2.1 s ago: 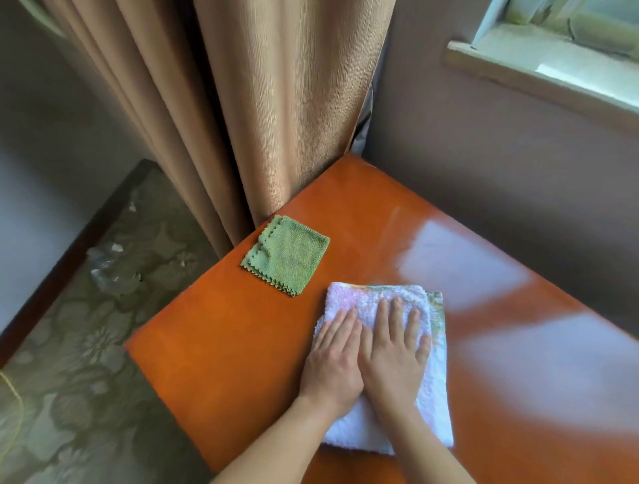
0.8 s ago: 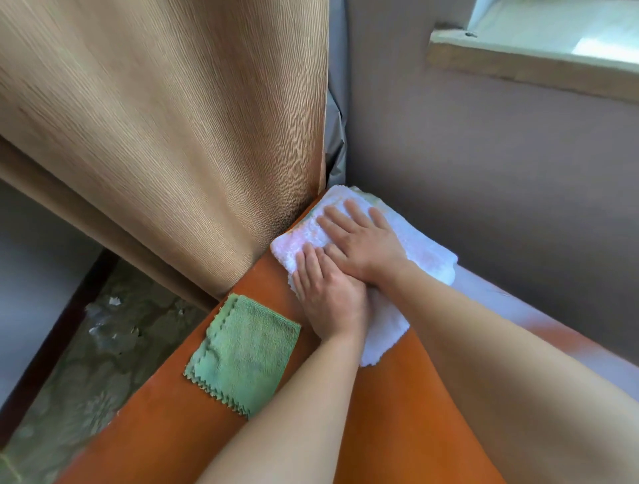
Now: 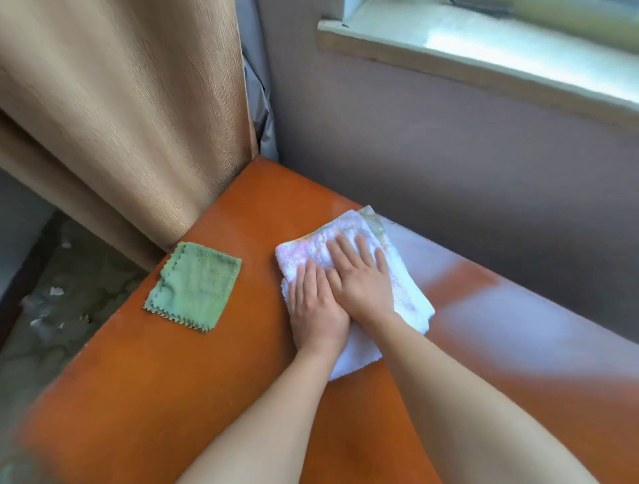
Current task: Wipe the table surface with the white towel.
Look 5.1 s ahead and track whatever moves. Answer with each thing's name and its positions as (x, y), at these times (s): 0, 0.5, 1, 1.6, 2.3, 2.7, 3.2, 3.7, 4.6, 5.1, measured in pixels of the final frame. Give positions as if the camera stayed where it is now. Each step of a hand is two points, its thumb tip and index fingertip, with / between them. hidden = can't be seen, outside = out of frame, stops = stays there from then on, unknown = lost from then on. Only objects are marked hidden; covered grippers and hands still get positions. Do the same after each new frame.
white towel: (352, 289) (510, 393) outside outside outside outside outside outside outside outside
left hand: (330, 289)/(321, 273) (487, 381)/(478, 351) outside outside outside outside outside outside outside outside
right hand: (331, 266)/(332, 239) (501, 354)/(515, 323) outside outside outside outside outside outside outside outside

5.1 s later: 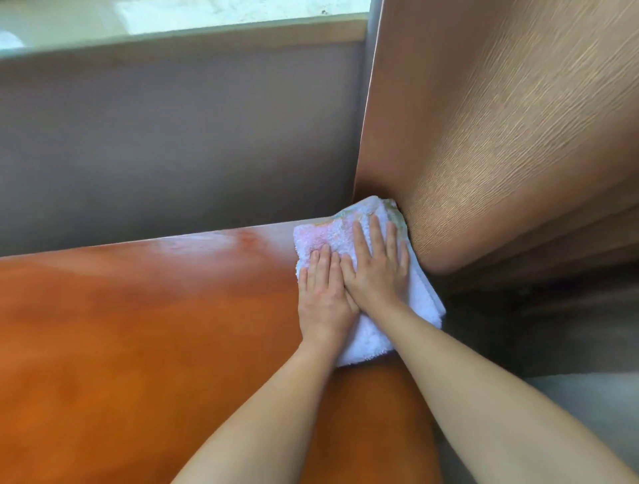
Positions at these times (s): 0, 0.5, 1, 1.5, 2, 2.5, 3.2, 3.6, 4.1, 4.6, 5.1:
white towel: (365, 279) (335, 345) (300, 452) (295, 437) (278, 303) (226, 296) outside outside outside outside outside
left hand: (344, 280)/(334, 258) (304, 356)/(300, 326) (262, 478)/(258, 432) (262, 453)/(256, 407) (250, 307)/(244, 279) (171, 346)/(178, 312) outside outside outside outside outside
right hand: (346, 255)/(359, 225) (311, 330)/(324, 290) outside/(291, 427) (277, 454)/(282, 400) (257, 307)/(265, 271) (199, 297)/(219, 259) outside outside outside outside outside

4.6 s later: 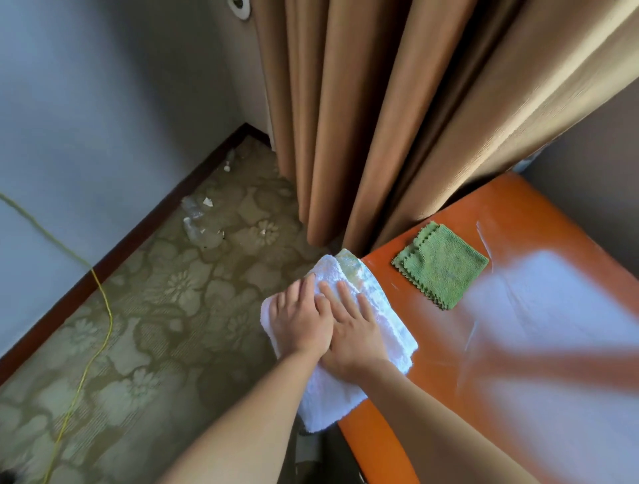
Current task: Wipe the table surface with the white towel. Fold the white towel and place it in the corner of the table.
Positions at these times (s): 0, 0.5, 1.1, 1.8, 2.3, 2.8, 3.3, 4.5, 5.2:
white towel: (336, 336) (355, 305) (361, 409) (381, 428) (508, 475) (517, 420) (519, 326) (546, 292) (580, 281)
green cloth: (440, 264) (440, 264) (440, 264) (440, 264) (440, 264) (440, 264) (436, 263) (446, 263) (481, 282)
left hand: (315, 294)/(310, 276) (348, 254)/(345, 255) (362, 381)/(349, 342) (369, 424)/(332, 387) (526, 448)/(481, 400) (503, 349)/(494, 336) (434, 277)/(443, 264) (452, 283)/(453, 270) (599, 212)/(581, 203)
right hand: (305, 334)/(312, 286) (340, 288)/(352, 250) (342, 432)/(355, 369) outside/(391, 469) outside/(537, 468) (459, 413)/(497, 366) (480, 292)/(521, 274) (521, 255)/(559, 242) outside/(638, 247)

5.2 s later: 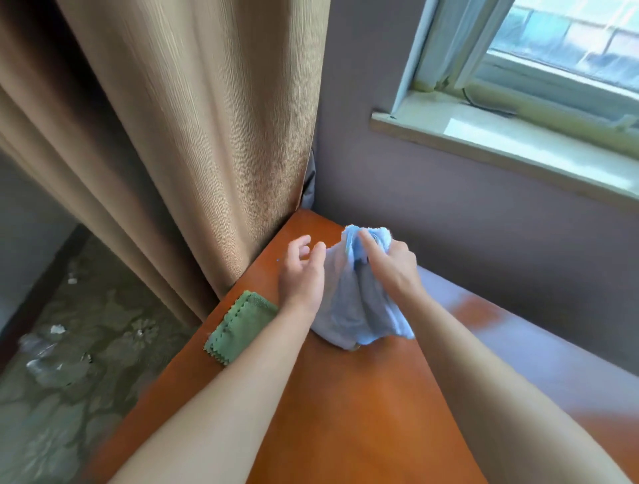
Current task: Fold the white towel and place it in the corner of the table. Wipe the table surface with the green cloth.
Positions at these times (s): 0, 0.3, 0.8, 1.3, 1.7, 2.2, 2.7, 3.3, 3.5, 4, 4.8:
white towel: (359, 289) (361, 263) (363, 214) (332, 234) (322, 248) (315, 255) stops
green cloth: (241, 326) (241, 326) (241, 326) (241, 326) (241, 326) (241, 326) (235, 334) (202, 330) (138, 403) (159, 372) outside
left hand: (321, 243)/(316, 236) (324, 247)/(306, 212) (314, 152)/(356, 176) (272, 207)/(297, 219) (280, 258)/(272, 247) (241, 287)/(249, 270) (154, 364)/(167, 374) (141, 362)/(166, 373) (133, 348)/(169, 363) (147, 338)/(182, 351) (183, 399)/(197, 370)
right hand: (363, 233)/(365, 257) (367, 191)/(374, 222) (320, 141)/(356, 169) (273, 233)/(299, 237) (286, 296)/(299, 271) (282, 316)/(290, 288) (232, 327)/(255, 303) (206, 329)/(227, 301) (141, 412)/(163, 372) (169, 373)/(192, 338) outside

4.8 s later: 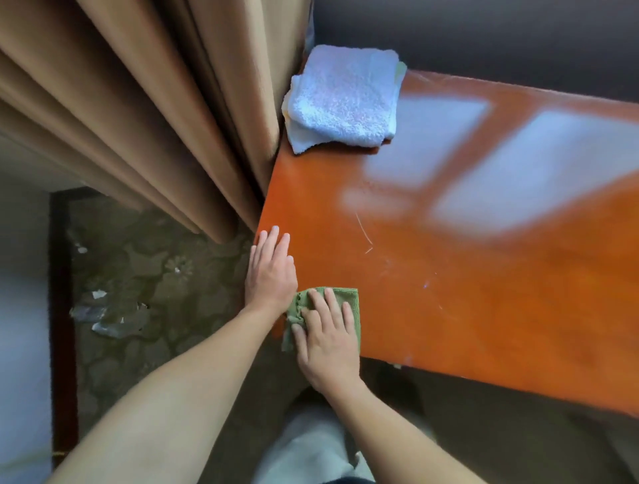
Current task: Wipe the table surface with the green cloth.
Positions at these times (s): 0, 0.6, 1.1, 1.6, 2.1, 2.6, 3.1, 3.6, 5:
green cloth: (323, 319) (327, 312) (360, 274) (352, 237) (353, 238) (431, 253) (480, 213) (439, 135) (520, 124)
left hand: (287, 252)/(285, 231) (310, 261)/(314, 240) (325, 261)/(318, 237) (319, 232)/(315, 204) (316, 232)/(313, 204) (386, 210)/(373, 191) (420, 175)/(405, 155) (416, 180)/(401, 162) (415, 177)/(402, 155)
right hand: (297, 324)/(305, 318) (296, 316)/(306, 282) (334, 279)/(347, 248) (325, 248)/(327, 223) (328, 251)/(327, 225) (401, 258)/(410, 231) (453, 225)/(446, 199) (414, 152)/(405, 134) (494, 124)/(509, 105)

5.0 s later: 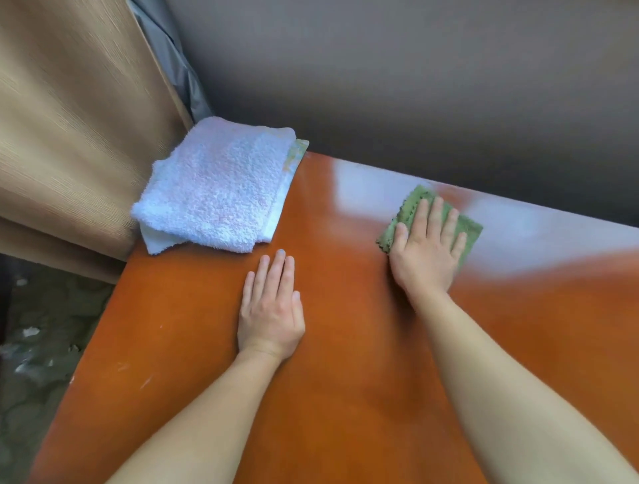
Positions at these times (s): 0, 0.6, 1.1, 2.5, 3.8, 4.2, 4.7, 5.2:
green cloth: (430, 234) (541, 307) (440, 309) (417, 254) outside outside outside outside
left hand: (294, 292)/(287, 259) (294, 291)/(285, 258) (297, 292)/(288, 257) (371, 275)/(338, 247) (587, 324)/(557, 286) (589, 322)/(558, 284) (578, 322)/(552, 284) (592, 317)/(568, 285)
right hand: (403, 227)/(427, 203) (511, 295)/(536, 273) (416, 310)/(431, 277) (392, 257)/(395, 227) (617, 286)/outside outside outside outside

